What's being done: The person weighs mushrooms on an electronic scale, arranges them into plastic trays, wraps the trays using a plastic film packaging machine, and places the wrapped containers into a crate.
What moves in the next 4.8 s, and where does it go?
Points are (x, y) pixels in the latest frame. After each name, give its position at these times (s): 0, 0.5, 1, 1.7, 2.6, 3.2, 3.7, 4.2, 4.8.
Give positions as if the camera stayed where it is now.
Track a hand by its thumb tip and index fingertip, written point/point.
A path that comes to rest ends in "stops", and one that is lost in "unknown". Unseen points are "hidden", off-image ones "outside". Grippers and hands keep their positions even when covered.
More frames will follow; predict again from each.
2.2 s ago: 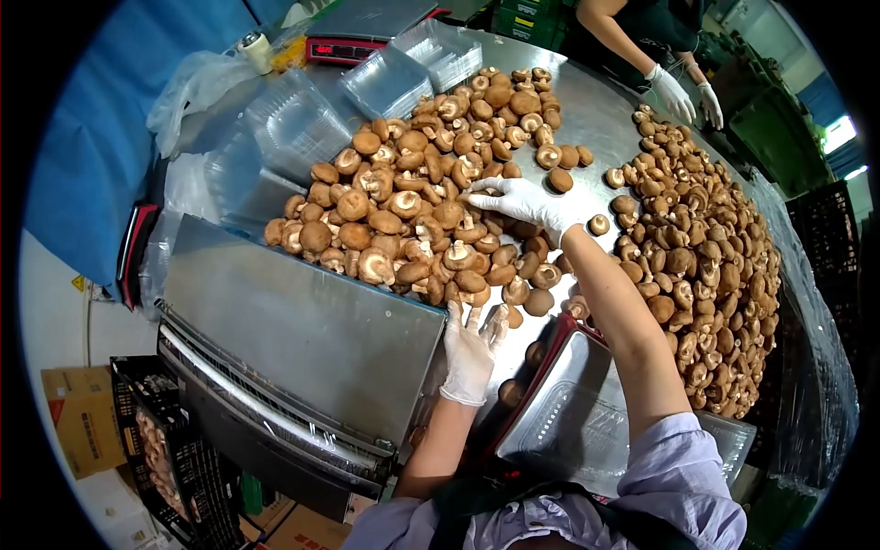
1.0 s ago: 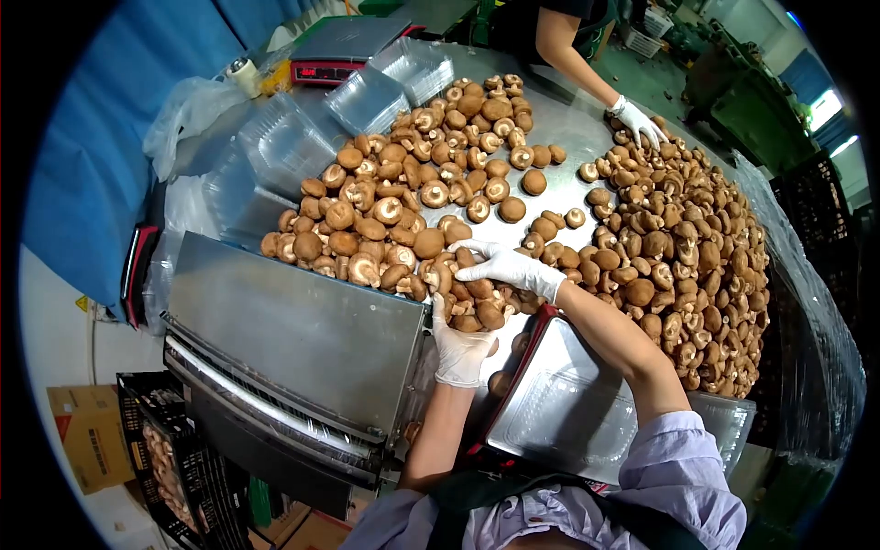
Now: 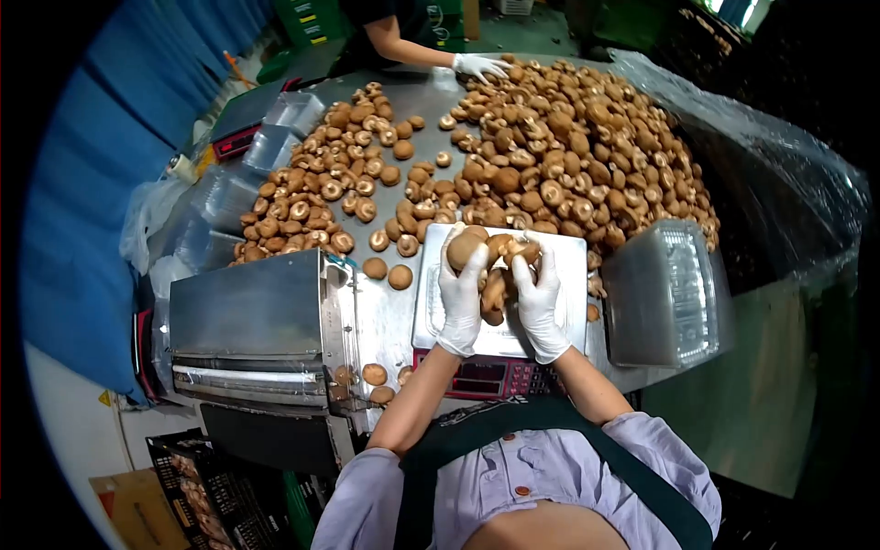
clear plastic tray: (498, 302) (498, 302) (498, 302) (498, 302) (498, 302) (498, 302) (498, 302) (502, 309) (368, 319)
handful of brown mushrooms: (492, 268) (498, 302) (491, 303) (478, 302) (496, 300) (502, 305) (500, 307) (501, 306) (352, 330)
left hand: (483, 248)/(473, 233) (478, 311)/(459, 273) (401, 379)/(395, 368) (418, 408)/(418, 396) (379, 279)/(375, 251) (482, 320)/(500, 284) (396, 280)/(393, 263) (433, 307)/(431, 299) (286, 335)/(290, 325)
right hand: (512, 260)/(523, 237) (544, 316)/(551, 289) (561, 326)/(570, 304) (476, 311)/(480, 277) (567, 285)/(572, 261) (557, 299)/(569, 271) (594, 298)/(602, 279) (574, 305)/(577, 304) (440, 325)/(453, 323)

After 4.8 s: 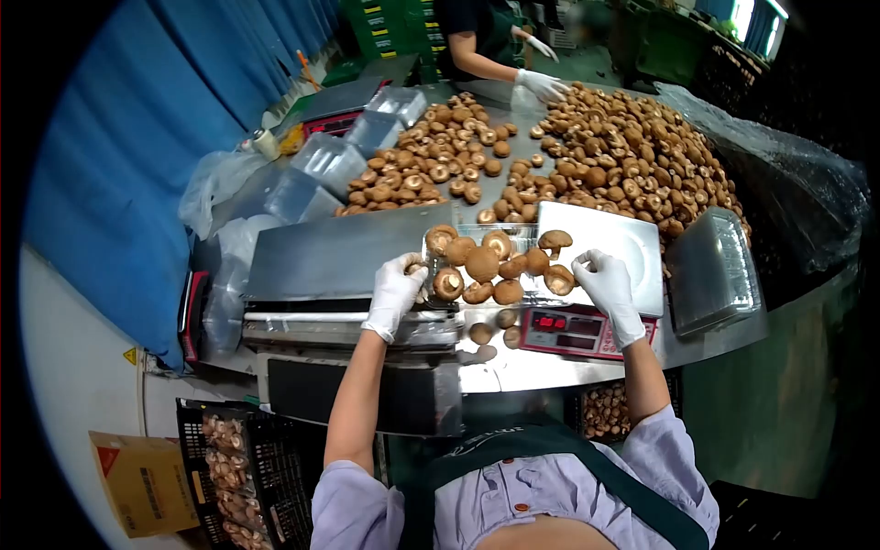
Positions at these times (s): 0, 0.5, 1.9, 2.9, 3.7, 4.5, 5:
clear plastic tray: (498, 267) (344, 263) (335, 268) stops
handful of brown mushrooms: (495, 265) (340, 262) (333, 266) stops
sheet of clear plastic film: hidden (351, 309) (348, 321) (338, 315) (353, 336) (309, 165) (362, 253)
left hand: (424, 269)/(425, 262) (292, 268)/(295, 265) (258, 354)/(261, 353) (257, 339)/(259, 339) (261, 349)/(262, 352) (213, 207)/(212, 195) (298, 247)/(304, 230)
right hand: (571, 264)/(576, 267) (398, 258)/(410, 258) (424, 348)/(424, 348) (425, 310)/(400, 297) (449, 341)/(435, 336) (371, 185)/(375, 156) (394, 228)/(398, 226)

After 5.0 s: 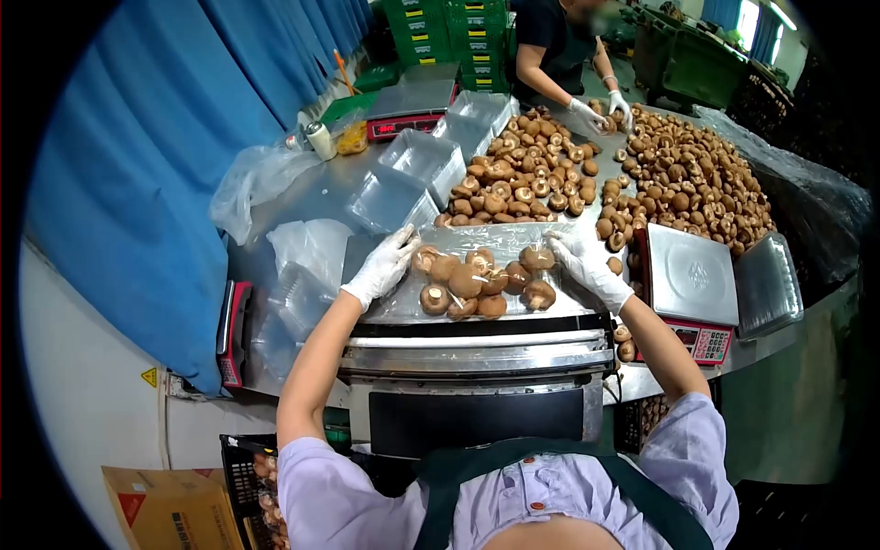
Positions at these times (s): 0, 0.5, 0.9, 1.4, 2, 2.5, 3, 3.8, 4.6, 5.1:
clear plastic tray: (481, 286) (481, 285) (483, 323) (481, 442) (502, 472) (530, 510) (525, 520) (446, 506) (288, 517) (294, 489)
handful of brown mushrooms: (481, 283) (481, 282) (481, 321) (480, 441) (502, 469) (528, 511) (525, 524) (444, 508) (287, 516) (294, 488)
sheet of clear plastic film: (481, 268) (481, 280) (482, 315) (482, 434) (504, 462) (531, 501) (524, 518) (445, 500) (287, 516) (294, 488)
left hand: (412, 258)/(417, 239) (401, 258)/(403, 272) (395, 304)/(405, 311) (407, 430)/(412, 445) (452, 476)/(466, 480) (507, 501)/(519, 503) (501, 507)/(512, 507) (397, 516)/(397, 510) (319, 507)/(320, 515) (337, 479)/(324, 464)
right hand: (551, 244)/(546, 242) (555, 265)/(566, 267) (566, 316)/(567, 320) (551, 432)/(554, 436) (557, 465)/(559, 453) (538, 507)/(531, 503) (582, 539)/(513, 549) (446, 482)/(439, 486) (449, 472)/(449, 475) (509, 439)/(500, 442)

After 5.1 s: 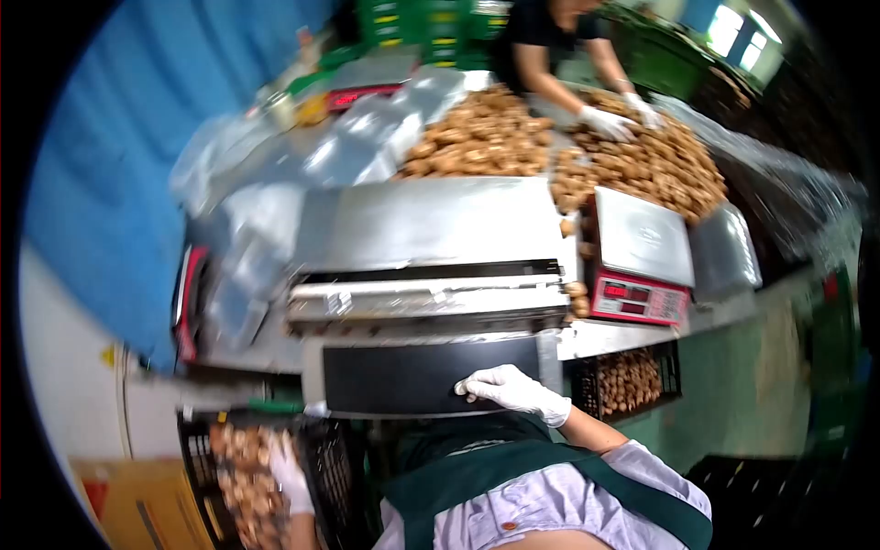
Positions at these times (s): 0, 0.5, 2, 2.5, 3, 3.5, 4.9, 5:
clear plastic tray: hidden (754, 236) (639, 252) (635, 262) stops
handful of brown mushrooms: hidden hidden (567, 181) (563, 177) (545, 171) (536, 177) (656, 232) (658, 236)
left hand: (293, 447)/(279, 431) (276, 433)/(262, 427) (559, 239)/(554, 244) (543, 186)/(544, 191) (535, 172)/(535, 174) (521, 168)/(529, 174) (659, 234)/(644, 213) (652, 241)/(651, 213)
right hand: (469, 386)/(459, 392) (722, 245)/(721, 239) (664, 251)/(658, 248) (578, 136)/(572, 140) (549, 131)/(536, 144) (534, 147)/(520, 149) (665, 245)/(675, 224) (670, 250)/(679, 231)

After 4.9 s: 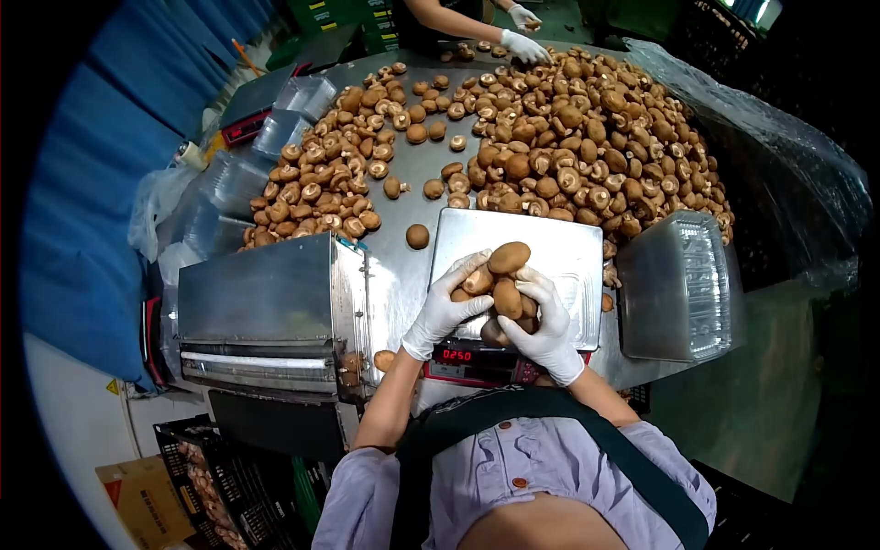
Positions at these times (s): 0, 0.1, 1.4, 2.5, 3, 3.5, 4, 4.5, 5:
handful of brown mushrooms: (500, 289) (505, 293) (520, 299) (520, 299) (520, 299) (520, 299) (518, 306) (507, 301) (510, 304)
round brown mushroom: hidden hidden hidden (516, 345) (519, 320) stops
left hand: (493, 300)/(486, 256) (485, 305)/(491, 260) (393, 297)/(394, 281) (517, 370)/(516, 310) (462, 276)/(453, 243) (470, 274)/(466, 245) (461, 337)/(448, 317) (473, 334)/(458, 311) (438, 290)/(426, 267)
right hand: (501, 318)/(519, 286) (518, 321)/(532, 294) (560, 392)/(541, 378) (526, 373)/(525, 316) (637, 410)/(642, 386) (594, 288)/(598, 264) (560, 259)/(564, 238) (460, 249)/(468, 235) (586, 274)/(583, 258)

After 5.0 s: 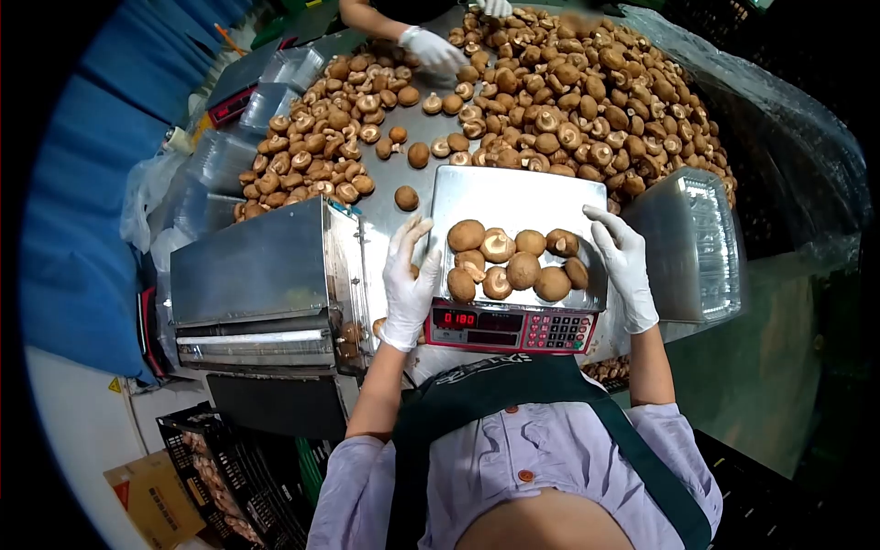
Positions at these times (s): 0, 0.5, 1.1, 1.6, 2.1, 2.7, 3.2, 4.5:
clear plastic tray: (517, 264) (517, 264) (519, 265) (411, 274) (236, 273) (228, 282) stops
handful of brown mushrooms: (514, 260) (524, 261) (518, 261) (406, 271) (233, 270) (226, 280) stops
sheet of clear plastic film: hidden hidden hidden hidden (263, 328) (266, 337) (231, 393) (248, 269)
round brown mushroom: (523, 271) (524, 267) (522, 266) (414, 278) (233, 272) (218, 287) stops
left hand: (437, 247)/(423, 225) (507, 284)/(505, 240) (442, 259)/(446, 252) (324, 280)/(330, 270) (198, 283)/(202, 276) (195, 354)/(201, 349) (156, 395)/(162, 392) (185, 251)/(185, 228)
right hand: (592, 229)/(588, 212) (548, 286)/(561, 251) (600, 268)/(601, 262) (513, 271)/(517, 271) (279, 264)/(290, 266) (297, 354)/(281, 338) (269, 454)/(266, 450) (260, 224)/(251, 206)

